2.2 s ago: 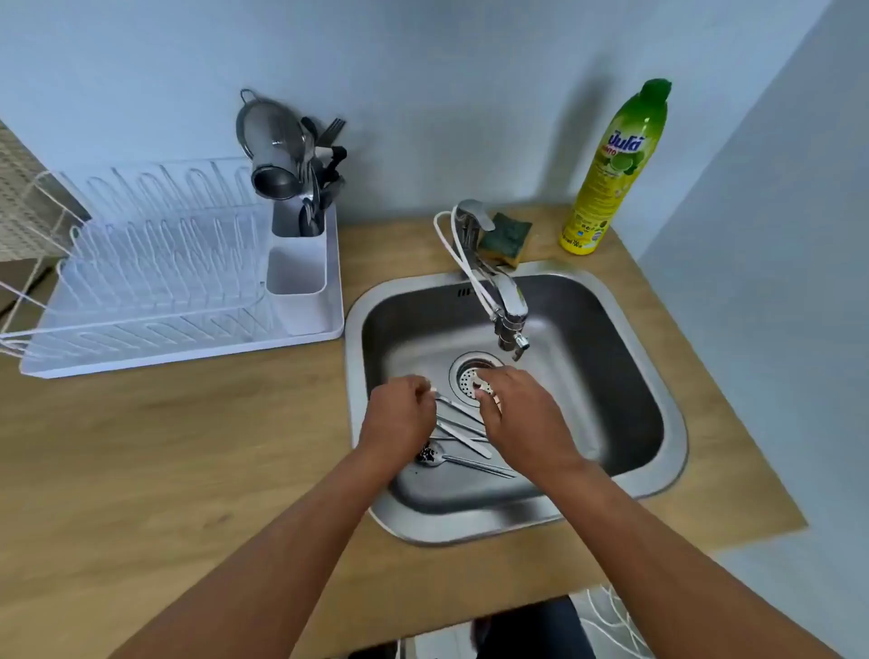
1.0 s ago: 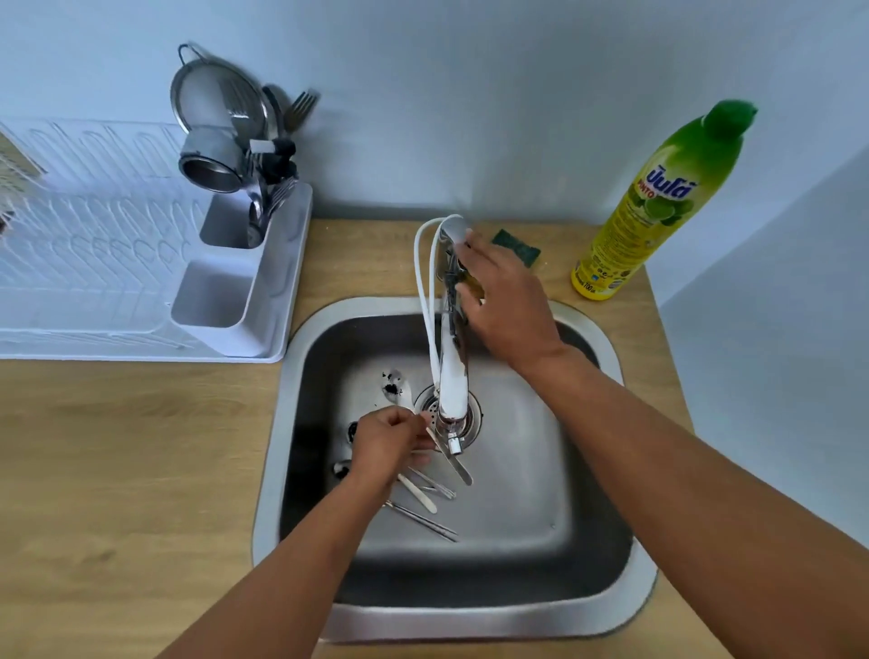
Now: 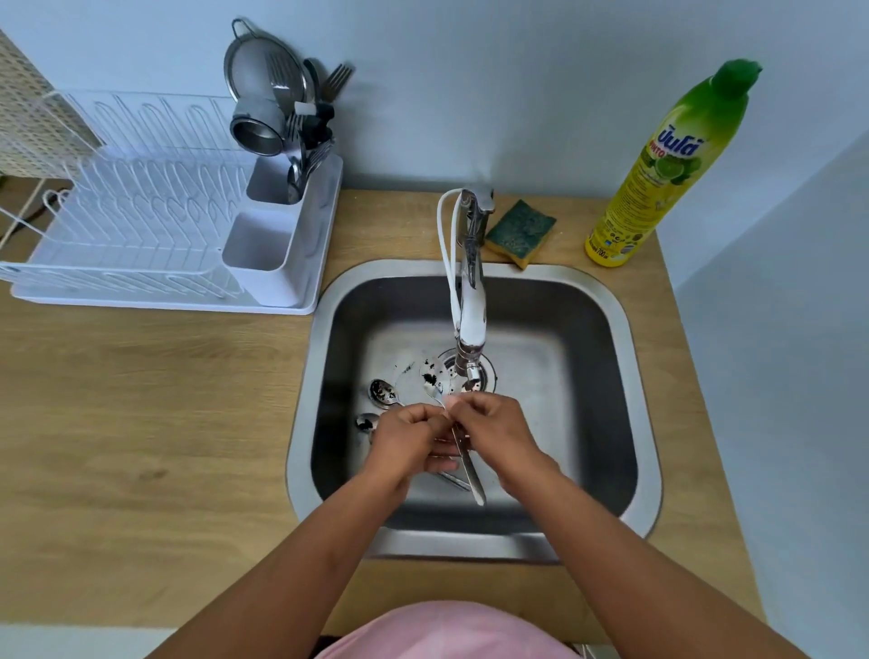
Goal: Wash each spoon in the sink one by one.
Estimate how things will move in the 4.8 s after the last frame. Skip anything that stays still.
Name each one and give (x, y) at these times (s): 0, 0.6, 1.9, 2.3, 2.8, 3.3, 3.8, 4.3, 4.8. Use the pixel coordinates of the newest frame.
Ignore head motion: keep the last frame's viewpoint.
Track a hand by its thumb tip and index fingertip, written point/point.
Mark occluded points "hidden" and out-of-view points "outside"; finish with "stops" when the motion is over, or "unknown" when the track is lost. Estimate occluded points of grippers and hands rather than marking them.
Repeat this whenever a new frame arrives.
steel spoon: (462, 450) (462, 459) (471, 438) (481, 447) (470, 451) (478, 459) (477, 445) (485, 444) (466, 421)
left hand: (451, 415)/(454, 425) (458, 384)/(467, 377) (454, 384)/(456, 385) (457, 378)/(468, 375) (450, 379)/(466, 390) (457, 378)/(478, 368) (447, 376)/(457, 369) (464, 390)/(471, 402) (411, 408)/(410, 422)
right hand: (450, 404)/(444, 413) (452, 402)/(448, 404) (458, 394)/(445, 402) (466, 397)/(457, 420) (454, 416)/(449, 417) (464, 427)/(458, 424) (462, 420)/(456, 424) (464, 403)/(460, 412) (459, 412)/(460, 410)

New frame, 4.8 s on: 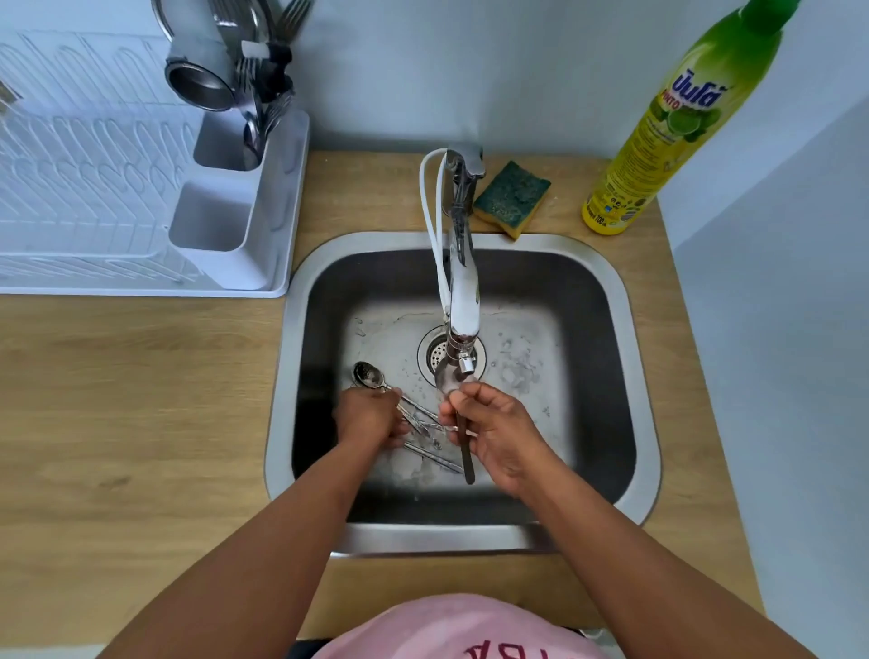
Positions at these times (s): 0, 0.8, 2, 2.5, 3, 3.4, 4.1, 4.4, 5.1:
steel spoon: (460, 421) (521, 401) (530, 403) stops
steel spoon: (405, 401) (414, 396) (461, 412) (474, 432) (469, 428) (467, 447) (468, 441) (471, 435) (478, 415)
steel spoon with flat handle: (411, 423) (411, 423) (411, 423) (411, 423) (411, 423) (411, 423) (411, 423) (411, 423) (391, 407)
left hand: (398, 391)/(397, 406) (406, 393)/(409, 400) (460, 390)/(458, 394) (448, 372)/(455, 368) (449, 367)/(459, 356) (444, 361)/(456, 357) (433, 383)/(442, 388) (394, 418)/(402, 424) (392, 394)/(376, 409)
right hand: (451, 399)/(452, 398) (516, 396)/(515, 400) (462, 419)/(451, 419) (472, 426)/(461, 413) (454, 382)/(449, 385) (458, 373)/(436, 387) (451, 397)/(441, 395) (451, 386)/(443, 391) (453, 389)/(447, 392)

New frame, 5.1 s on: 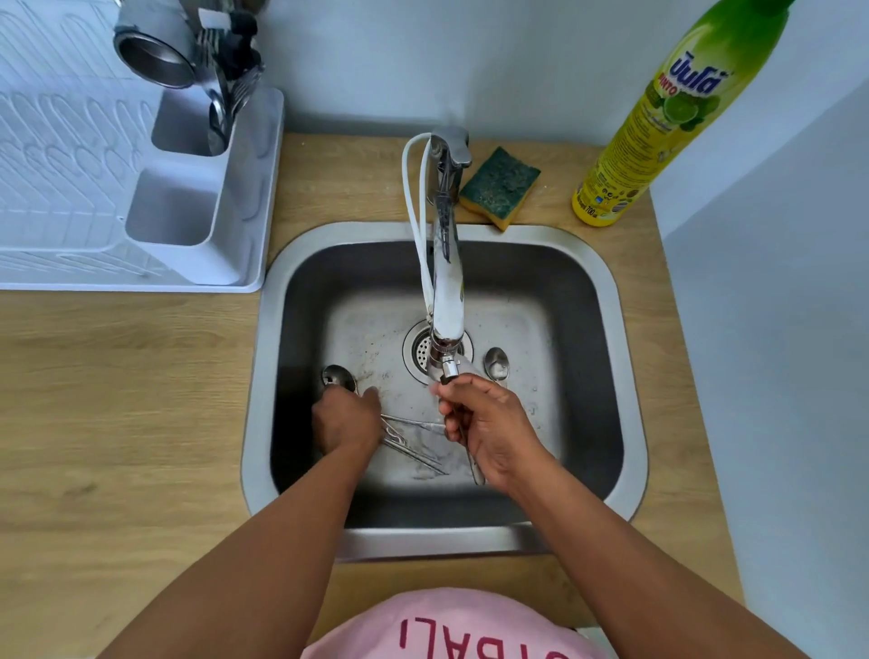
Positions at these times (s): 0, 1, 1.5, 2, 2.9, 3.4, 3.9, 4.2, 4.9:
steel spoon: (462, 423) (514, 409) stops
steel spoon with flat handle: (372, 410) (464, 431) (451, 438) (469, 460) (448, 429) (460, 440) (506, 399) (531, 401) (538, 404)
small steel spoon: (405, 421) (405, 421) (405, 421) (405, 421) (405, 421) (405, 421) (401, 394) (420, 400) (446, 418)
left hand: (375, 390)/(359, 406) (458, 390)/(451, 407) (447, 393)/(443, 402) (435, 370)/(447, 370) (396, 394)/(402, 398) (395, 411)/(401, 419) (399, 388)/(398, 406) (410, 390)/(414, 404) (440, 381)/(439, 393)
right hand: (437, 390)/(431, 392) (537, 399)/(532, 389) (440, 418)/(429, 435) (452, 394)/(422, 408) (435, 380)/(434, 376) (439, 390)/(431, 390) (500, 404)/(499, 393) (528, 399)/(530, 389) (451, 419)/(431, 429)

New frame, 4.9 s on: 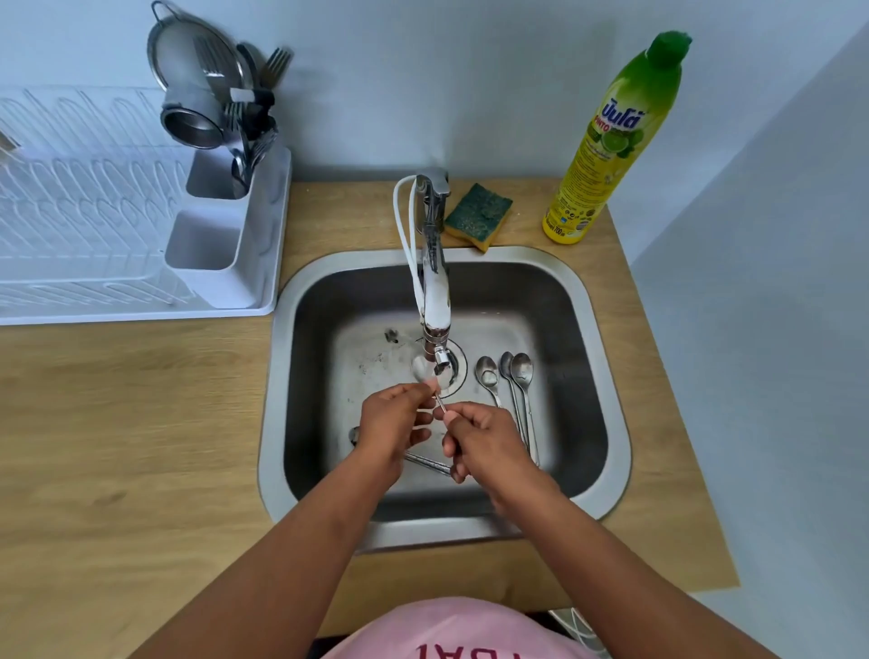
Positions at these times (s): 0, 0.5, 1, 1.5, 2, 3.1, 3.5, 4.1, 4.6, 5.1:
small steel spoon: (443, 409) (456, 432) (449, 426) (449, 423) (457, 431) (533, 394) hidden hidden hidden hidden
steel spoon with ridged handle: (409, 457) (409, 457) (409, 457) (409, 457) (409, 457) (436, 405) (449, 413) (454, 419) (453, 421) (443, 426)
left hand: (436, 383)/(437, 395) (426, 369)/(436, 361) (428, 368)/(440, 368) (431, 367)/(435, 372) (406, 425)/(410, 440) (433, 394)/(430, 396) (443, 398)/(440, 399) (433, 372)/(436, 363) (414, 340)/(438, 352) (423, 354)/(440, 369)
right hand: (448, 414)/(430, 424) (451, 408)/(428, 416) (430, 386)/(423, 387) (440, 364)/(420, 386) (429, 383)/(428, 387) (524, 396)/(529, 390) (452, 402)/(446, 402) (454, 422)/(443, 421) (440, 370)/(418, 394) (438, 367)/(407, 401)

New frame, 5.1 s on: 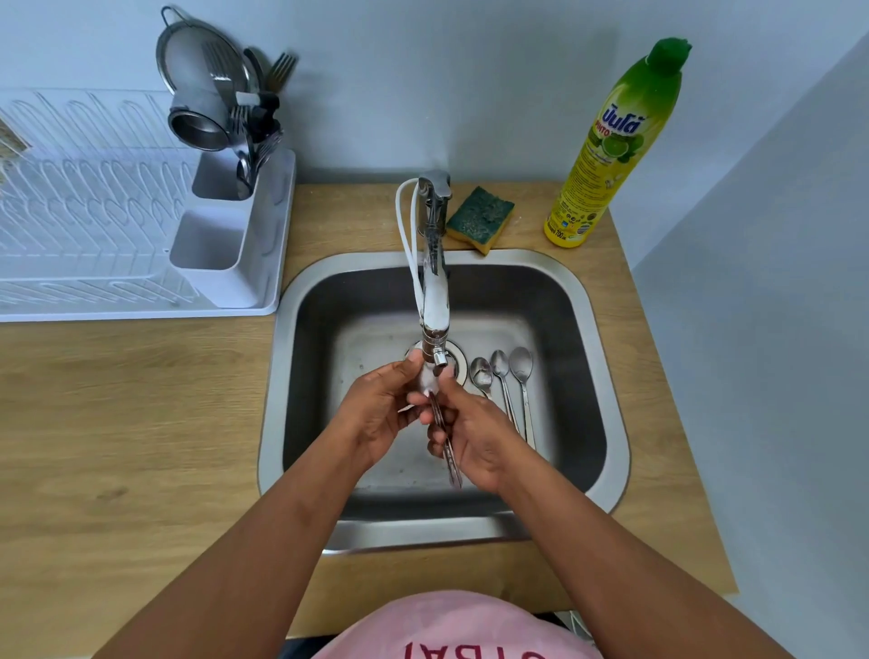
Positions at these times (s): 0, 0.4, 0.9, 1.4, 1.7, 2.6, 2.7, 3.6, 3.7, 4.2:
steel spoon with ridged handle: (441, 427) (452, 419) (449, 415) (446, 407) (442, 409) hidden hidden hidden hidden hidden
bunch of steel spoons: hidden hidden hidden (501, 415) (482, 419) (447, 405) (450, 407) (447, 415) (446, 412) (447, 404)
left hand: (422, 355)/(439, 371) (429, 359)/(444, 364) (430, 393)/(438, 381) (431, 390)/(439, 383) (431, 395)/(436, 390) (433, 388)/(442, 375) (432, 386)/(442, 370) (448, 380)/(459, 392) (446, 380)/(459, 392) (437, 368)/(450, 378)
right hand: (437, 368)/(406, 401) (435, 388)/(431, 394) (495, 410)/(533, 393) (492, 409)/(494, 409) (464, 405)/(469, 410) (444, 386)/(438, 383) (439, 385)/(432, 380) (434, 407)/(423, 393) (438, 409)/(435, 388) (436, 391)/(430, 383)

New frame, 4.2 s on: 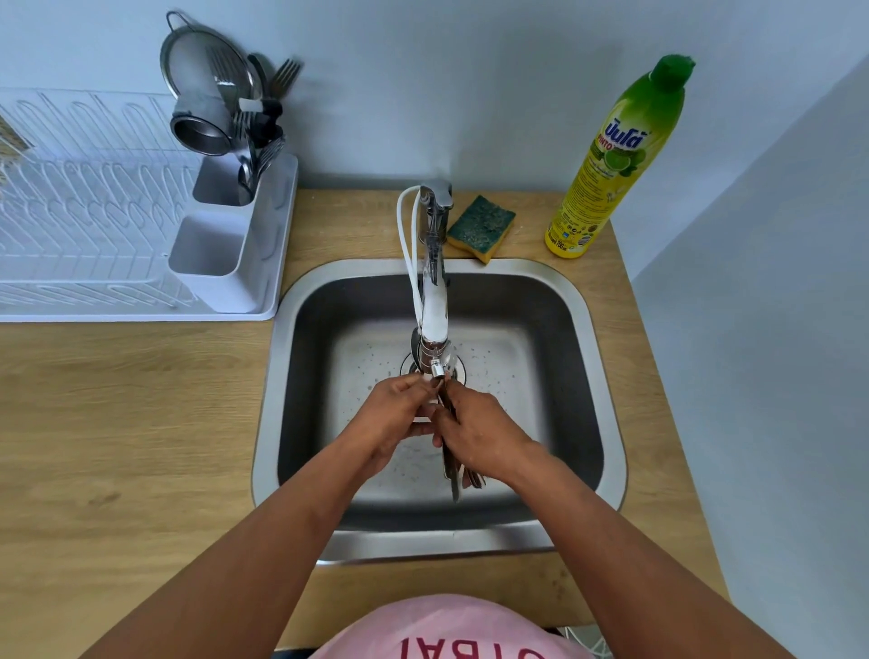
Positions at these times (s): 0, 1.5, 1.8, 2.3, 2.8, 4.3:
left hand: (435, 378)/(448, 388) (438, 385)/(446, 397) (427, 380)/(442, 377) (440, 360)/(458, 366) (437, 376)/(454, 366) (441, 395)/(444, 409)
right hand: (433, 401)/(427, 393) (440, 379)/(413, 411) (434, 399)/(433, 438) (431, 417)/(423, 426) (429, 422)/(417, 415) (435, 399)/(418, 406)

